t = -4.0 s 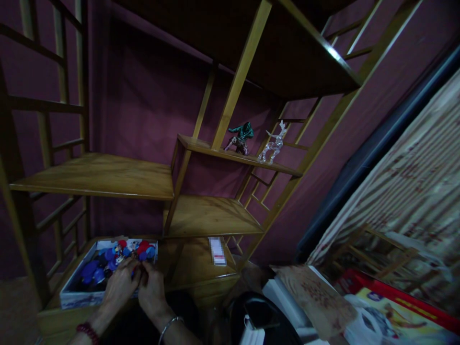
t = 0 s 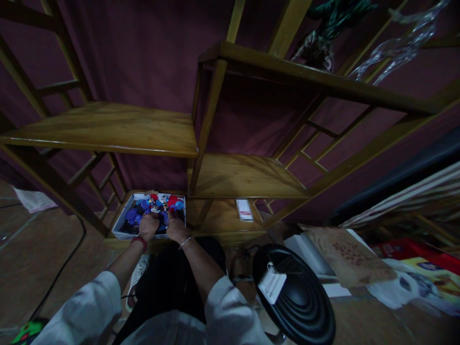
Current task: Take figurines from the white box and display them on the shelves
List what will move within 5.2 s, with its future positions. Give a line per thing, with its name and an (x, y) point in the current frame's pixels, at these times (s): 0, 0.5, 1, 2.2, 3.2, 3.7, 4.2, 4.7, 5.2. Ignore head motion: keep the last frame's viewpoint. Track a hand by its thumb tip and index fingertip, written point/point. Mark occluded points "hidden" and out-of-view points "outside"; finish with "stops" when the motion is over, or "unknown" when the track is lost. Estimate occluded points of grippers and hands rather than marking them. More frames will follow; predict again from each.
right hand: (170, 227)/(167, 212) (171, 227)/(172, 214) (171, 226)/(168, 221) (170, 228)/(169, 221) (170, 221)/(171, 214) (171, 219)/(172, 217) (170, 219)/(173, 213) stops

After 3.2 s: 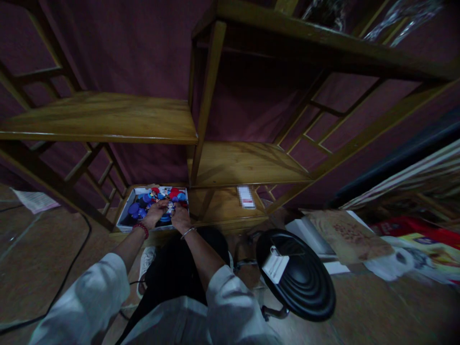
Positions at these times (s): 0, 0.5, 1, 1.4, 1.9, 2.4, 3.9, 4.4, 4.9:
left hand: (170, 209)/(170, 202) (171, 208)/(172, 202) (172, 209)/(174, 203) (172, 211)/(176, 208) (171, 218)/(171, 209) (169, 217)/(172, 210) (165, 213)/(170, 213) unknown

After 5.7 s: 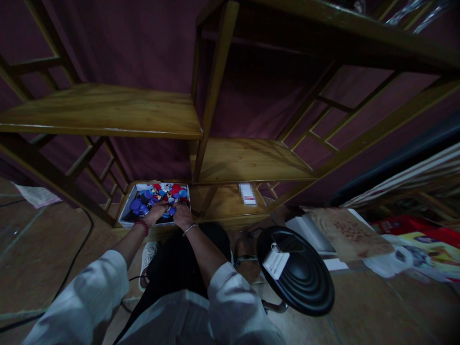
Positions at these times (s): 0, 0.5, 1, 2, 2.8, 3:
left hand: (168, 207)/(172, 207) (171, 206)/(172, 210) (165, 205)/(169, 205) (142, 208)/(147, 201) (141, 206)/(143, 205) (139, 206)/(143, 201)

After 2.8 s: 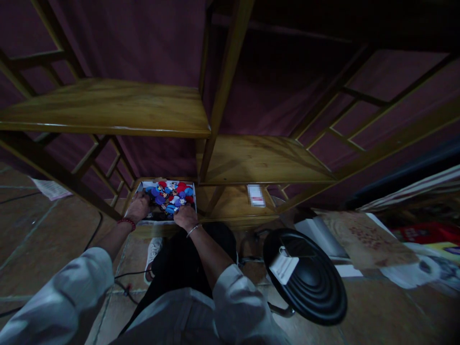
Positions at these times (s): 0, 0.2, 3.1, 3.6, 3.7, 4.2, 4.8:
left hand: (147, 204)/(149, 202) (145, 203)/(149, 198) (152, 200)/(149, 196) (151, 201)/(152, 196) (151, 201)/(152, 196) (161, 206)/(164, 198) (175, 212)/(176, 204)
right hand: (176, 213)/(180, 211) (176, 213)/(180, 212) (176, 211)/(179, 212) (180, 205)/(179, 201) (180, 204)/(180, 200) (180, 208)/(177, 199) (184, 204)/(180, 193)

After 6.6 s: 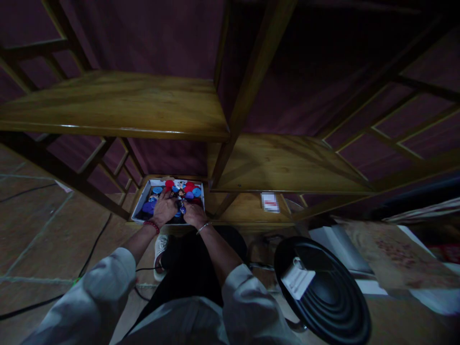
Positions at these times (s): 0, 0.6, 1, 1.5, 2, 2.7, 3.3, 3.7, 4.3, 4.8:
left hand: (175, 205)/(178, 200) (175, 201)/(177, 199) (177, 199)/(178, 198) (179, 202)/(181, 198) (181, 202)/(186, 198) (172, 193)/(174, 192) (157, 195)/(156, 188) (160, 193)/(160, 188) (163, 194)/(163, 186) (162, 195)/(166, 188)
right hand: (186, 212)/(182, 205) (187, 213)/(181, 206) (188, 210)/(184, 206) (187, 209)/(183, 205) (187, 206)/(186, 196) (186, 205)/(187, 200) stops

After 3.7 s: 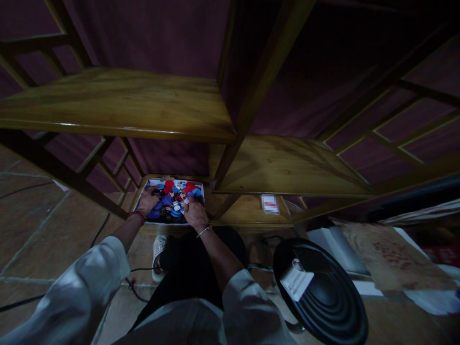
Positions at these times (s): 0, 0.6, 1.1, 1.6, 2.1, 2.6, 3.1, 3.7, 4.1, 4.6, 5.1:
dark round figurine base: hidden hidden hidden hidden hidden hidden (168, 195) (178, 201) (176, 202) (180, 199) (182, 203)
left hand: (159, 193)/(160, 188) (163, 195)/(163, 186) (162, 195)/(166, 188) (164, 193)/(163, 188) (163, 191)/(164, 186) (161, 191)/(161, 188) (168, 194)/(171, 190) (177, 204)/(180, 197) (176, 200)/(179, 196) (179, 201)/(179, 193) (179, 202)/(183, 193)

